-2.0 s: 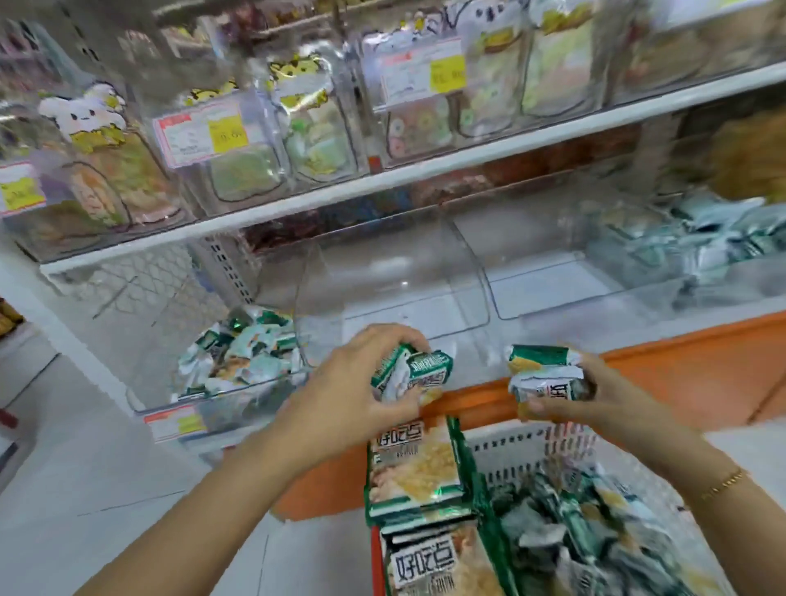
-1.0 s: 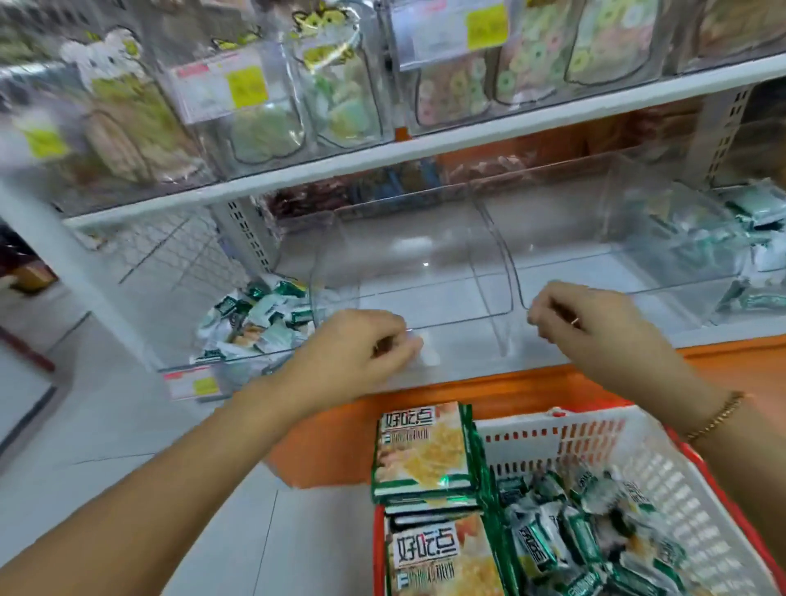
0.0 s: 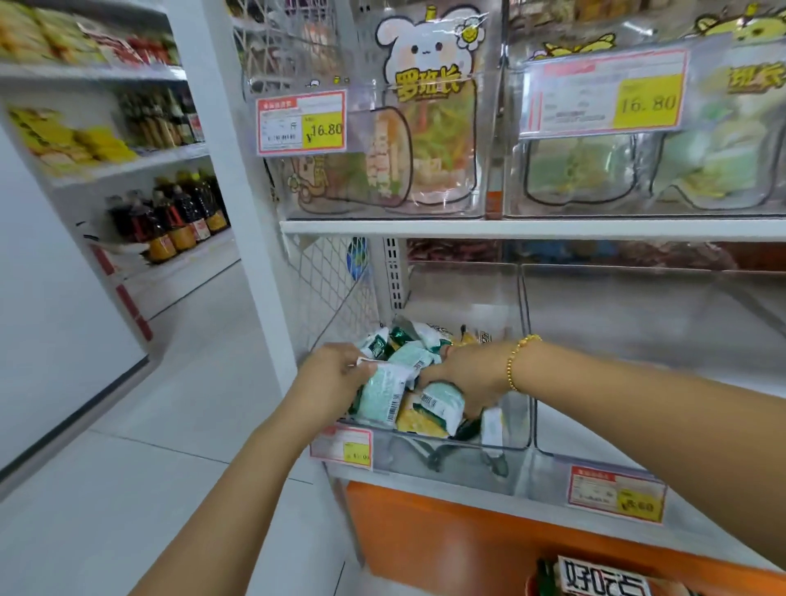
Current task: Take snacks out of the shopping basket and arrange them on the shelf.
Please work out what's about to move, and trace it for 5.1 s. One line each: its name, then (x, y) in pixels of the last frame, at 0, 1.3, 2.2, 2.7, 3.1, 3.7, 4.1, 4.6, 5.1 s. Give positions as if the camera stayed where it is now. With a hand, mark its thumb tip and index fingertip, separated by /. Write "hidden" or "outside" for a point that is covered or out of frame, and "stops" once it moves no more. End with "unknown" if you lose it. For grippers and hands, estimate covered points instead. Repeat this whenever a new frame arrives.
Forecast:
bunch of small green-white snack packets: (440, 403) (534, 343) outside outside outside hidden hidden hidden hidden
bunch of small green-white snack packets: (383, 391) (431, 383) (478, 399) outside outside hidden hidden hidden hidden
bunch of small green-white snack packets: hidden hidden hidden hidden hidden hidden (388, 376) (384, 362) (401, 319)
bunch of small green-white snack packets: hidden hidden hidden hidden hidden hidden (461, 371) (445, 362) (427, 337)
left hand: (373, 359)/(367, 374) (440, 412)/(428, 337) (509, 434)/(473, 404) outside outside outside/(736, 471) (408, 396)/(383, 355) (384, 382)/(379, 368) (412, 299)/(397, 318)
right hand: (463, 414)/(414, 381) (515, 367)/(513, 297) (738, 526)/outside outside outside outside (474, 362)/(458, 337) (440, 381)/(443, 348) (417, 339)/(417, 326)

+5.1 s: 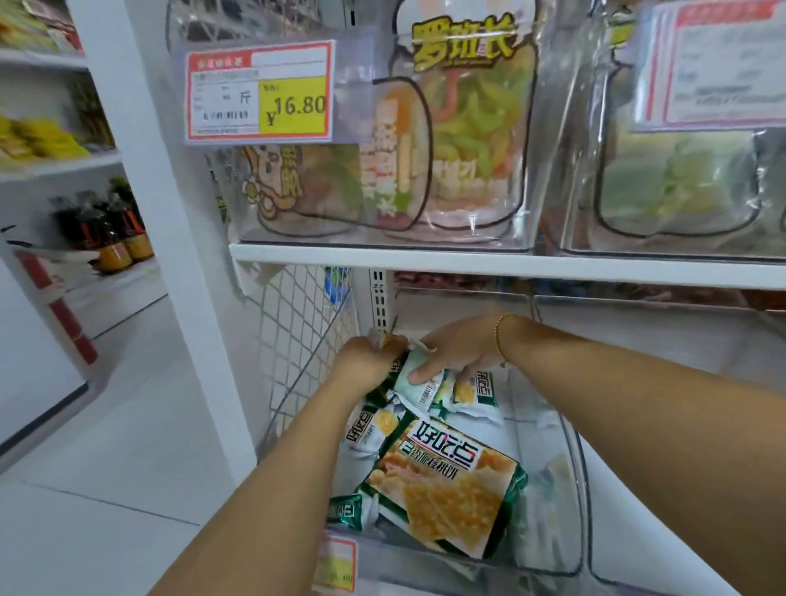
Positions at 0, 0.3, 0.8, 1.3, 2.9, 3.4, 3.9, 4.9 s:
bunch of small green-white snack packets: (391, 356) (393, 358) (404, 369) (464, 456) hidden hidden hidden hidden
bunch of small green-white snack packets: (421, 380) (415, 380) (442, 414) outside hidden hidden hidden hidden
bunch of small green-white snack packets: (350, 510) (350, 510) (350, 510) hidden hidden hidden (364, 498) (376, 396)
left hand: (404, 334)/(385, 355) (407, 333)/(404, 354) (418, 389)/(415, 377) (509, 492)/(469, 424) (439, 482)/(427, 478) (389, 502)/(333, 512) (374, 504)/(327, 498) (389, 391)/(368, 372)
right hand: (411, 385)/(409, 365) (417, 395)/(445, 384) (420, 426)/(444, 403) outside/(772, 515) outside (523, 515)/(482, 477) (511, 548)/(484, 513) (441, 372)/(437, 356)

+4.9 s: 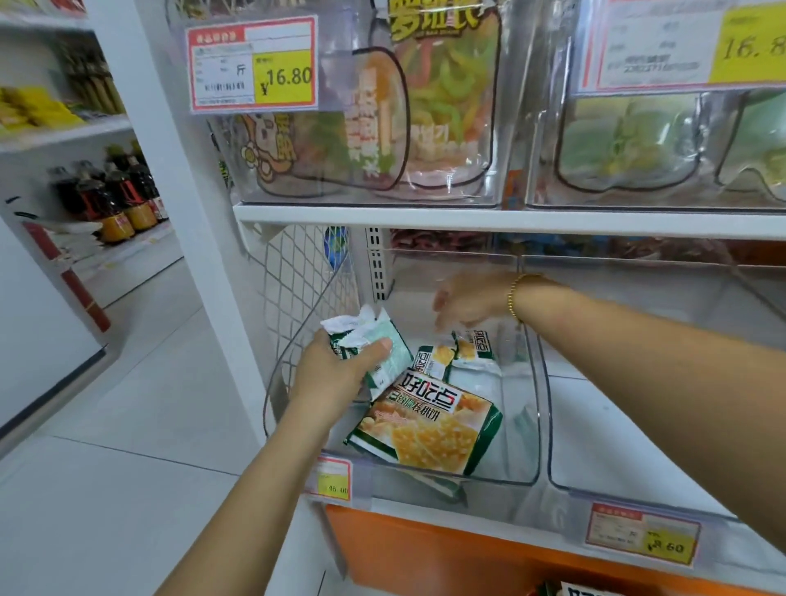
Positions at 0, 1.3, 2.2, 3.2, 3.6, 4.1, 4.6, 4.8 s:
bunch of small green-white snack packets: (371, 347) (362, 363) outside hidden hidden hidden hidden hidden
bunch of small green-white snack packets: (458, 354) (512, 341) outside hidden hidden hidden hidden hidden
large green walnut biscuit pack: (426, 424) (426, 424) (426, 424) (436, 430) (447, 426) (459, 427) outside outside
left hand: (383, 342)/(364, 327) (396, 375)/(348, 335) outside (403, 420)/(372, 430) (441, 423)/(419, 423) (435, 465)/(398, 393) outside outside
right hand: (431, 327)/(428, 314) (492, 333)/(496, 325) outside (536, 439)/(541, 392) (529, 447)/(524, 394) (640, 522)/(632, 487) (782, 584)/(766, 484) outside

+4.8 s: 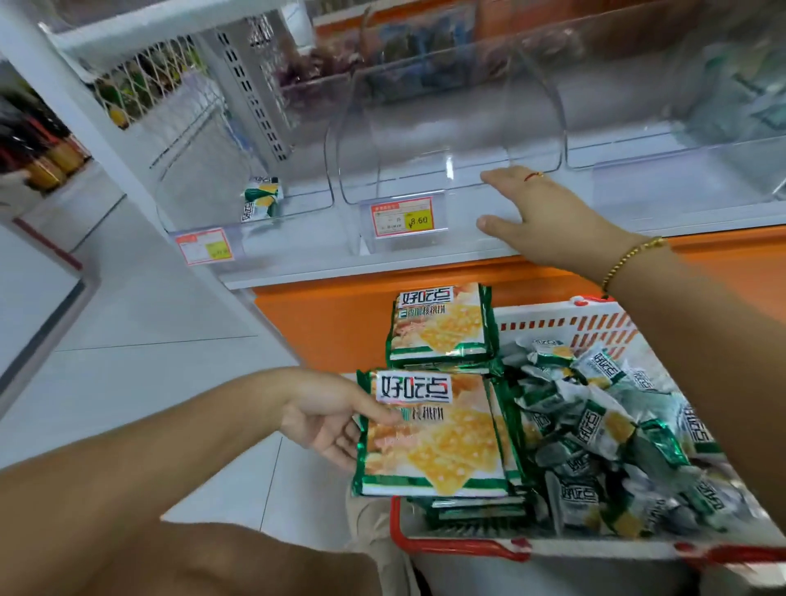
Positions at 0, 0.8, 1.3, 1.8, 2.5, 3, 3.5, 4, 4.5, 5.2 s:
large green walnut biscuit pack: (434, 433) (440, 407) stops
bunch of small green-white snack packets: (260, 199) (260, 199) (265, 201) (264, 227) (442, 173) (624, 357) hidden hidden hidden hidden
left hand: (399, 426)/(402, 435) (305, 203)/(284, 225) (289, 202)/(263, 164) (288, 233)/(271, 210) (481, 181)/(490, 119) (619, 372)/(630, 333) outside outside outside outside
right hand: (477, 216)/(482, 164) (430, 166)/(438, 188) (347, 170)/(349, 162) (354, 181)/(351, 175) (553, 152)/(554, 157) outside outside outside outside outside

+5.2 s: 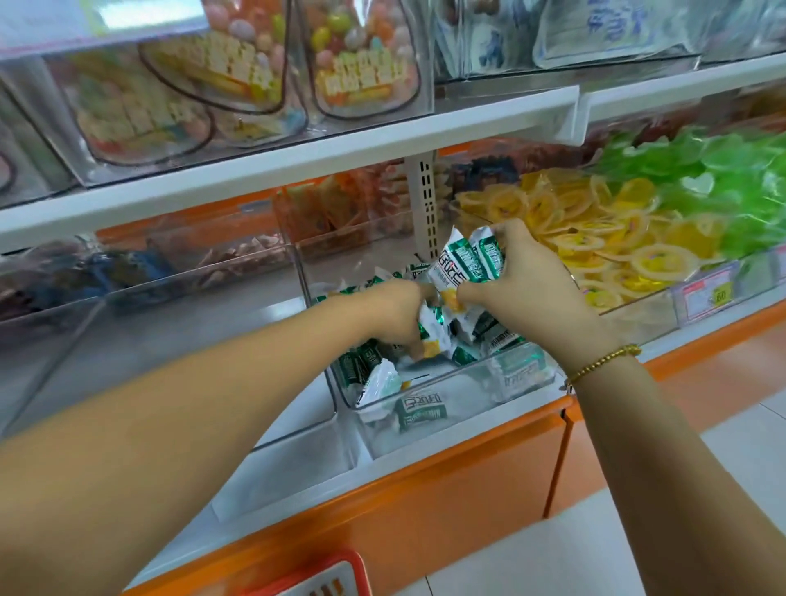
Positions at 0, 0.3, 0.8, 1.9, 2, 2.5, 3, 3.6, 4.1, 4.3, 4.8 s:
bunch of small green-white snack packets: (468, 261) (484, 221) outside hidden hidden hidden hidden hidden hidden hidden hidden
bunch of small green-white snack packets: (430, 327) (333, 277) outside hidden hidden hidden hidden hidden hidden hidden hidden
bunch of small green-white snack packets: hidden hidden hidden (475, 301) (483, 305) (463, 292) (415, 257) (187, 354) outside outside hidden
bunch of small green-white snack packets: hidden hidden hidden (498, 322) (506, 317) (484, 325) (457, 322) (425, 289) outside outside hidden
left hand: (421, 356)/(434, 298) (365, 322)/(334, 235) outside (479, 322)/(467, 278) (482, 334)/(470, 275) (461, 312)/(463, 276) (420, 267)/(407, 246) (234, 377)/(178, 350) outside outside (381, 358)/(368, 385)
right hand: (455, 289)/(483, 236) (466, 251)/(505, 169) outside (488, 335)/(512, 303) (480, 338)/(513, 299) (485, 337)/(483, 297) (449, 329)/(474, 319) (412, 272)/(415, 287) outside outside (507, 330)/(556, 351)

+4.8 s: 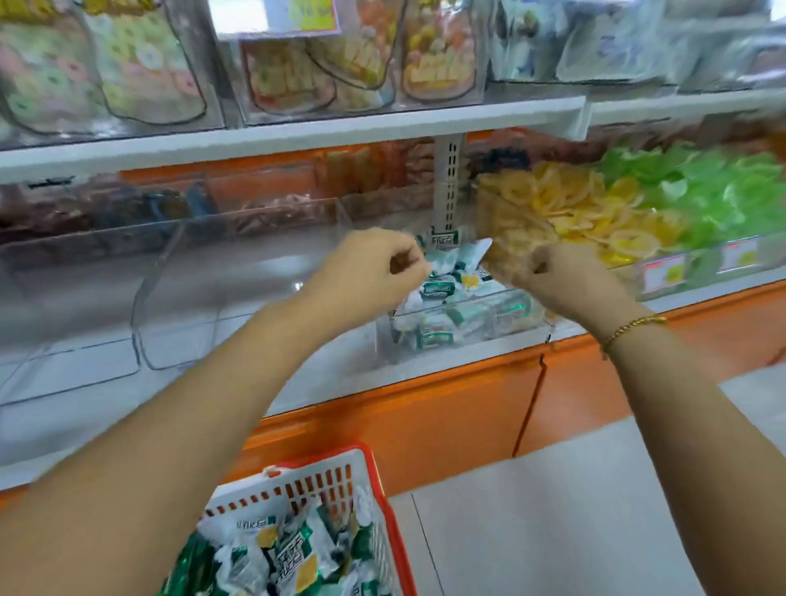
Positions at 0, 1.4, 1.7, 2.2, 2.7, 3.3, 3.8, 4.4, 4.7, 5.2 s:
bunch of small green-white snack packets: hidden (437, 240) (422, 222) (352, 195) (239, 578) hidden hidden hidden hidden hidden
bunch of small green-white snack packets: hidden (466, 294) (451, 295) (433, 223) (322, 499) hidden hidden hidden hidden hidden
bunch of small green-white snack packets: hidden (433, 332) (433, 332) (433, 332) (433, 332) (433, 332) (433, 332) (443, 325) (468, 280) (481, 271)
left hand: (429, 264)/(417, 282) (443, 253)/(431, 223) (427, 239)/(421, 200) (373, 220)/(355, 154) outside/(229, 531) (337, 290)/(326, 315) (382, 260)/(377, 258) (405, 234)/(400, 231) (413, 294)/(407, 266) (389, 327)/(420, 288)
right hand: (511, 268)/(544, 283) (453, 288)/(496, 280) (441, 299)/(475, 287) (417, 253)/(432, 208) (320, 546)/(325, 485) (413, 256)/(446, 281) (395, 308)/(428, 311) (414, 307)/(449, 301) (456, 275)/(475, 270) (474, 271)/(488, 262)

